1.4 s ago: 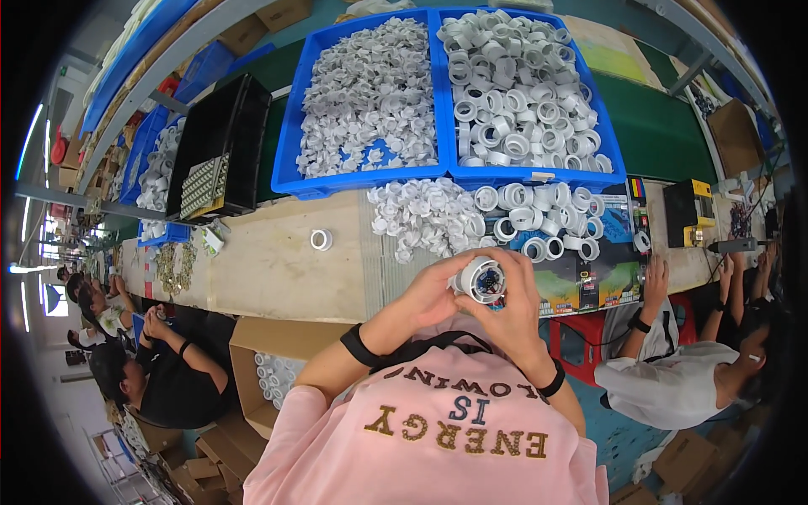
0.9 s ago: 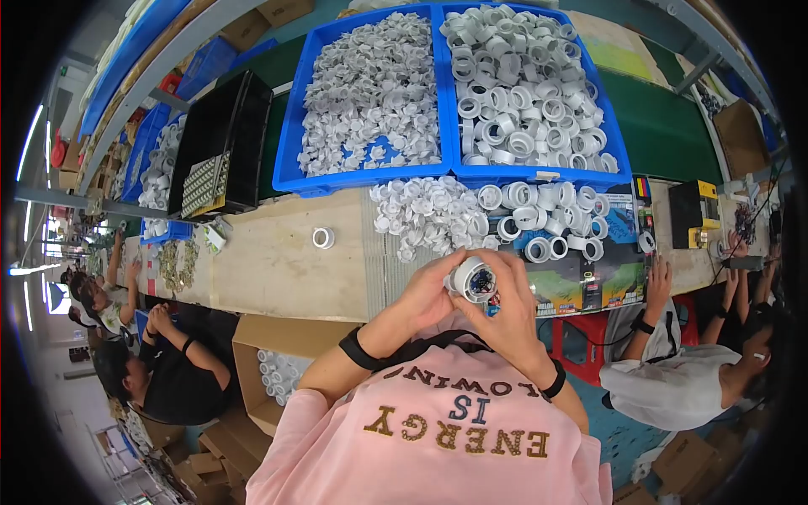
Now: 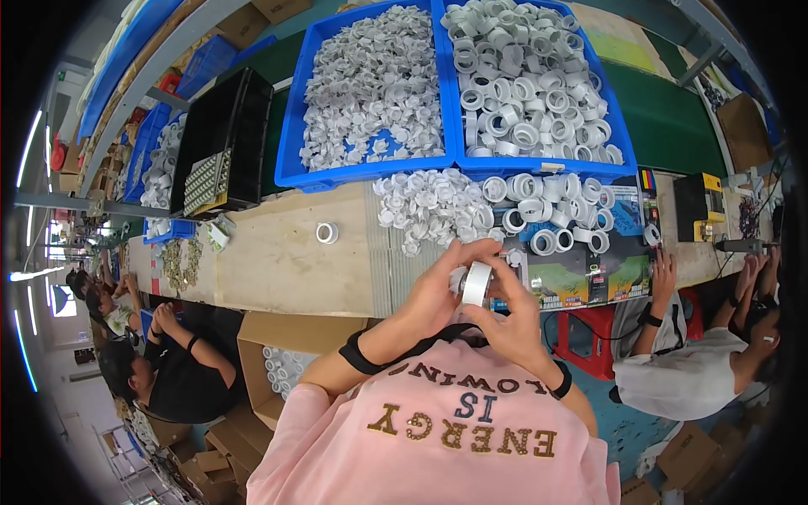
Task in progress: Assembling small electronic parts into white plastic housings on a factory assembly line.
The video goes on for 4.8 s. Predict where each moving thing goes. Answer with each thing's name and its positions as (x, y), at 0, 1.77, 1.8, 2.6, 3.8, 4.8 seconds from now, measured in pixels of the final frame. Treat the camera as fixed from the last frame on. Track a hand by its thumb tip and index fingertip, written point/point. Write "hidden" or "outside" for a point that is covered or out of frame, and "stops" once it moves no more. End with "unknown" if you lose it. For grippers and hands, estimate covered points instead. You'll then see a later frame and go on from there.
white cylindrical housing with circuit board and wires: (475, 283) (431, 279) (430, 279) (460, 279) (404, 266) (280, 256)
white plastic ring: hidden (548, 235) (548, 235) (484, 282) (412, 257) hidden
left hand: (457, 242)/(495, 245) (431, 251)/(453, 263) (431, 250)/(451, 262) (459, 255)/(473, 267) (400, 252)/(426, 261) (335, 242)/(327, 226)
right hand: (467, 309)/(490, 258) (542, 247)/(554, 240) (541, 247)/(553, 242) (481, 303)/(494, 266) (468, 306)/(477, 270) (494, 310)/(500, 293)

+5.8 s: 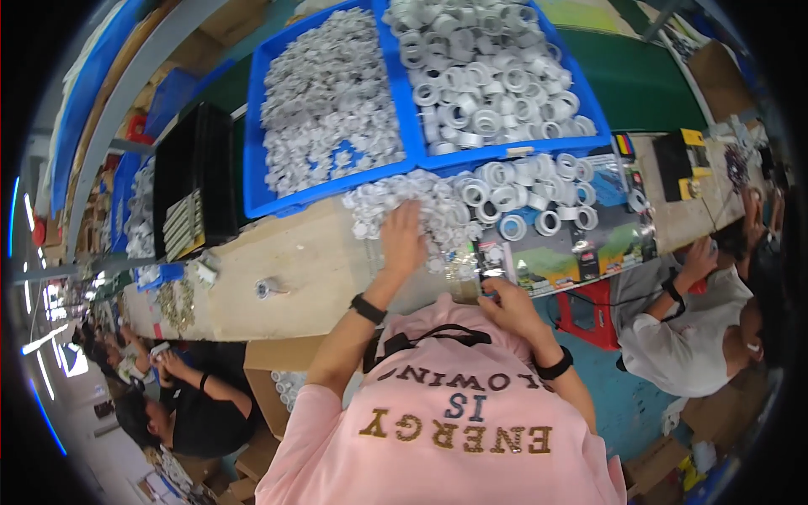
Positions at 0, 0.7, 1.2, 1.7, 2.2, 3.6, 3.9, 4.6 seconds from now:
white cylindrical housing with circuit board and wires: (638, 201) (638, 201) (637, 199) (511, 235) (446, 301) (405, 295) (397, 303) (420, 308)
small white plastic fan impeller: hidden (401, 208) (344, 270) (350, 271) (446, 291) (400, 296) (407, 307) hidden
white plastic ring: (513, 227) (513, 227) (513, 227) (513, 227) (513, 227) (513, 227) (501, 238) (455, 307)
left hand: (419, 236)/(416, 205) (419, 215)/(412, 210) (352, 278)/(335, 268) (360, 268)/(355, 264) (452, 261)/(473, 263) (407, 277)/(428, 277) (406, 283)/(413, 285) (435, 288)/(441, 284)
right hand: (483, 300)/(486, 286) (619, 191)/(636, 199) (629, 199)/(642, 193) (558, 268)/(555, 227) (495, 311)/(484, 267) (501, 249)/(507, 234) (510, 248)/(508, 244) (464, 299)/(468, 293)

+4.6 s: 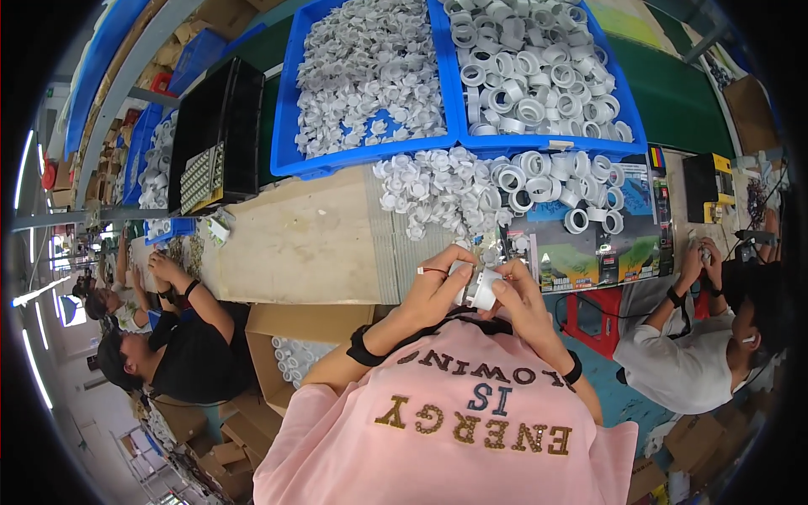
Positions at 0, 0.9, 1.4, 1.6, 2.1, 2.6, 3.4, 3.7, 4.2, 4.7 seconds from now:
white cylindrical housing with circuit board and wires: (465, 283) (459, 298) (460, 281) (436, 260) (448, 269) (420, 259) (316, 257) stops
white plastic ring: (486, 289) (479, 298) (477, 282) (450, 250) (462, 275) (434, 249) hidden hidden hidden hidden
left hand: (468, 267)/(472, 265) (460, 287)/(466, 274) (455, 261)/(466, 260) (425, 232)/(447, 239) (431, 230)/(457, 250) (414, 221)/(431, 229) (327, 242)/(307, 246) (314, 237)/(290, 245) (419, 269)/(420, 268) (418, 267)/(420, 266)
right hand: (494, 282)/(497, 278) (491, 281)/(480, 295) (484, 266)/(474, 281) (458, 286)/(478, 256) (451, 292)/(472, 265) (447, 291)/(464, 250) (548, 211)/(542, 208) (540, 221)/(533, 222) (544, 231)/(537, 235) (560, 227)/(551, 229)

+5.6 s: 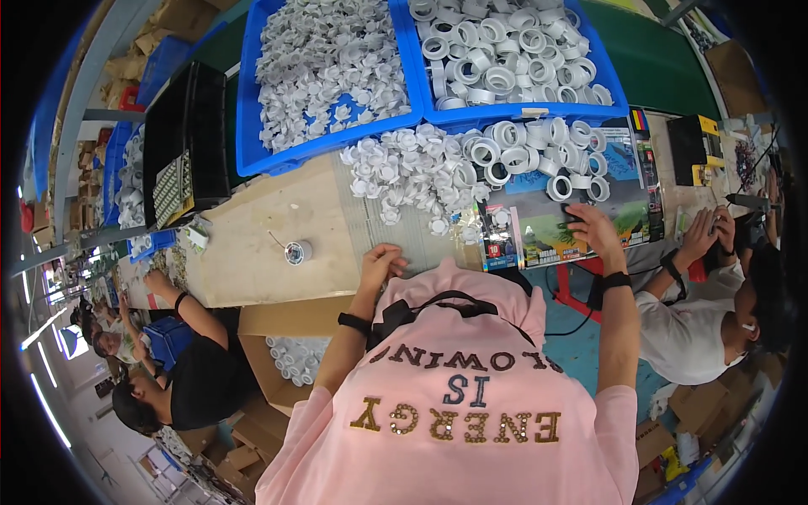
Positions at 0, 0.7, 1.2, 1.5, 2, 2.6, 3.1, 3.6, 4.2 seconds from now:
left hand: (397, 251)/(399, 251) (398, 252)/(400, 252) (350, 371)/(350, 367) (361, 369)/(362, 366) (372, 387)/(377, 382) (359, 399)/(375, 391) (406, 329)/(432, 316) (422, 325)/(450, 311) (385, 359)/(407, 338)
right hand: (587, 202)/(576, 205) (560, 243)/(555, 254) (540, 330)/(538, 336) (546, 336)/(543, 342) (553, 343)/(550, 348) (557, 344)/(552, 348) (556, 352)/(552, 355) (535, 353)/(534, 356) (567, 399)/(567, 410)

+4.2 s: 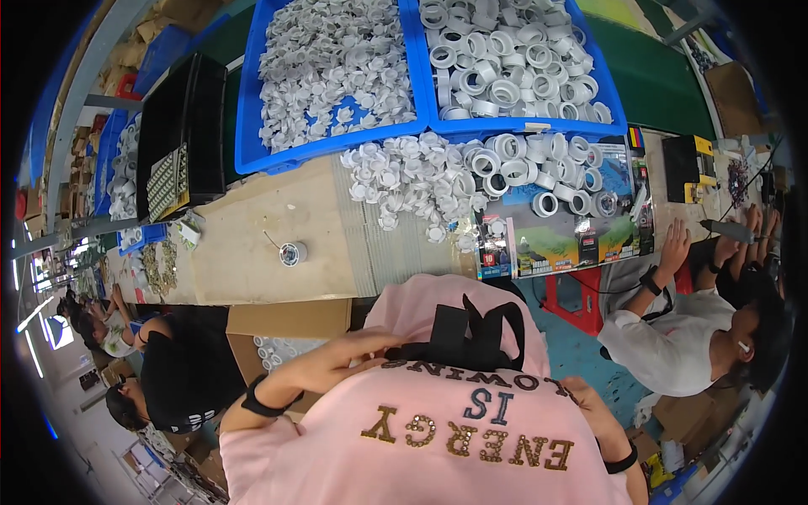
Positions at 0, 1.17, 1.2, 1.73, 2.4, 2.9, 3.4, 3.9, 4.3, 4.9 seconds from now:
white and grey handheld fan with open handle: (606, 203) (609, 206) (604, 203) (641, 208) (461, 250) (459, 269) (463, 265) (463, 269) (462, 271) (445, 312)
left hand: (386, 366)/(407, 346) (371, 368)/(376, 367) (371, 359)/(376, 358) (394, 293)/(396, 287) (478, 269)/(484, 219) (471, 281)/(477, 222) (466, 280)/(483, 236) (479, 291)/(488, 248) (480, 291)/(489, 250) (426, 275)/(469, 273)
right hand: (558, 405)/(558, 415) (604, 210)/(614, 210) (599, 203)/(613, 204) (634, 218)/(656, 201) (491, 261)/(509, 206) (482, 273)/(514, 215) (477, 274)/(511, 210) (481, 277)/(519, 212) (482, 281)/(520, 216) (463, 329)/(493, 248)

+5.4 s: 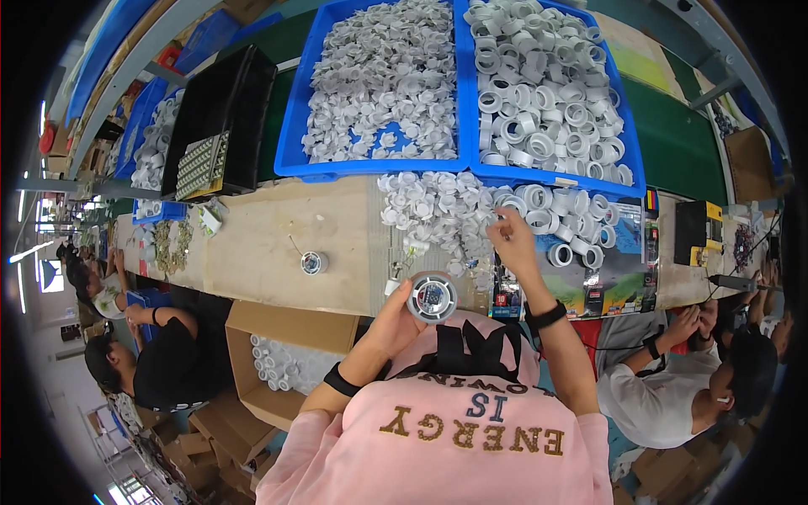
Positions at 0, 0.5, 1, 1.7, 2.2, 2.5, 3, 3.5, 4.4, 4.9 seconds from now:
white and grey handheld fan with open handle: (431, 298) (328, 306) (376, 332) (403, 364) (371, 426) (176, 504) (353, 280) (280, 259) (251, 250) (251, 250)
left hand: (400, 272)/(445, 277) (401, 280)/(437, 259) (466, 314)/(446, 264) (470, 313)/(412, 252) (469, 310)/(423, 261) (469, 308)/(430, 268) (382, 287)/(352, 267) (282, 251)/(278, 260) (423, 282)/(424, 284) (420, 281)/(421, 282)
right hand: (487, 230)/(496, 213) (471, 209)/(486, 187) (489, 288)/(471, 269) (465, 333)/(479, 269) (471, 333)/(481, 265) (471, 329)/(480, 262) (485, 311)/(481, 288) (485, 286)/(484, 278) (606, 430)/(600, 446) outside

